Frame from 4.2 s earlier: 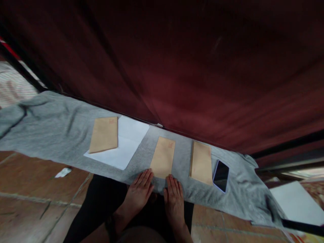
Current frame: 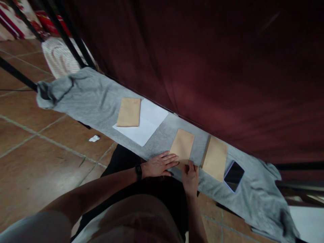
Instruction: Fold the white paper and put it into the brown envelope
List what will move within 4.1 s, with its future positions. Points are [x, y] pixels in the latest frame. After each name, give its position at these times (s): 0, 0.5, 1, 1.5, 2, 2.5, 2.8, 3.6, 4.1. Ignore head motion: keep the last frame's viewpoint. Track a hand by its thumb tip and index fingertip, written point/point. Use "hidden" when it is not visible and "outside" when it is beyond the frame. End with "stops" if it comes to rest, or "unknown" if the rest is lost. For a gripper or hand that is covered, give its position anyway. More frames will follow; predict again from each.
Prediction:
brown envelope: [182, 146] [182, 147] [217, 153] [217, 156] [217, 158] stops
white paper sheet: [143, 122] [143, 122] [143, 122] [143, 122] [143, 122] [143, 122] [143, 119] [162, 138] [179, 149]
left hand: [171, 176]/[180, 165] [172, 172]/[180, 160] [171, 167]/[178, 157] [172, 168]/[177, 158] [167, 155]/[170, 145] [147, 139]/[144, 133] [143, 136]/[143, 138] [171, 157]/[173, 157] [172, 157]/[174, 150]
right hand: [185, 166]/[188, 161] [184, 165]/[183, 163] [222, 172]/[220, 168] [225, 172]/[225, 173] [220, 173]/[224, 171] [186, 164]/[185, 159] [187, 165]/[185, 159] [188, 159]/[185, 154] [191, 160]/[193, 154]

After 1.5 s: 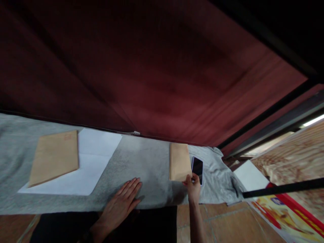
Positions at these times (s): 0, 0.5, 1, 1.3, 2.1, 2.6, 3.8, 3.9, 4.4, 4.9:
white paper sheet: [83, 159] [83, 159] [83, 159] [81, 159] [114, 173] [141, 174] stops
left hand: [139, 201]/[142, 185] [129, 189]/[130, 175] [96, 181]/[90, 175] [87, 182]/[90, 183] [132, 189]/[137, 187] [136, 188]/[137, 178] [131, 185]/[129, 171] [129, 185]/[126, 172] [143, 169]/[145, 159] [137, 160]/[136, 150]
right hand: [189, 174]/[190, 175] [185, 177]/[189, 173] [154, 187]/[152, 180] [155, 187]/[152, 181] [154, 180]/[151, 176] [159, 179]/[160, 170] [150, 182]/[155, 169] [152, 183]/[157, 170] [144, 167]/[144, 158] [148, 158]/[150, 150]

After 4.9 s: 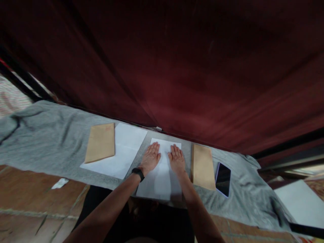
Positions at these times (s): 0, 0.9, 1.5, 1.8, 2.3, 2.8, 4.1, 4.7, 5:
white paper sheet: [163, 167] [163, 167] [163, 167] [163, 167] [162, 170] [161, 175] [176, 158] [158, 169] [158, 169]
left hand: [159, 154]/[159, 146] [166, 153]/[166, 145] [156, 160]/[158, 151] [152, 199]/[158, 182] [146, 194]/[155, 190] [140, 189]/[144, 186] [152, 165]/[151, 166] [145, 170]/[144, 169] [145, 170]/[143, 166]
right hand: [170, 154]/[172, 147] [169, 151]/[169, 144] [175, 155]/[179, 148] [171, 186]/[170, 173] [175, 202]/[171, 186] [181, 195]/[178, 190] [205, 152]/[201, 152] [179, 199]/[172, 184] [177, 202]/[169, 185]

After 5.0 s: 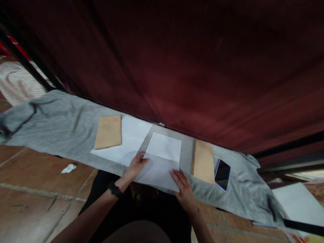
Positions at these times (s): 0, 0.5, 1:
left hand: [149, 159]/[146, 156] [131, 187]/[147, 174] [143, 175]/[145, 175]
right hand: [177, 191]/[171, 175] [174, 193]/[169, 182] [176, 184]/[174, 183]

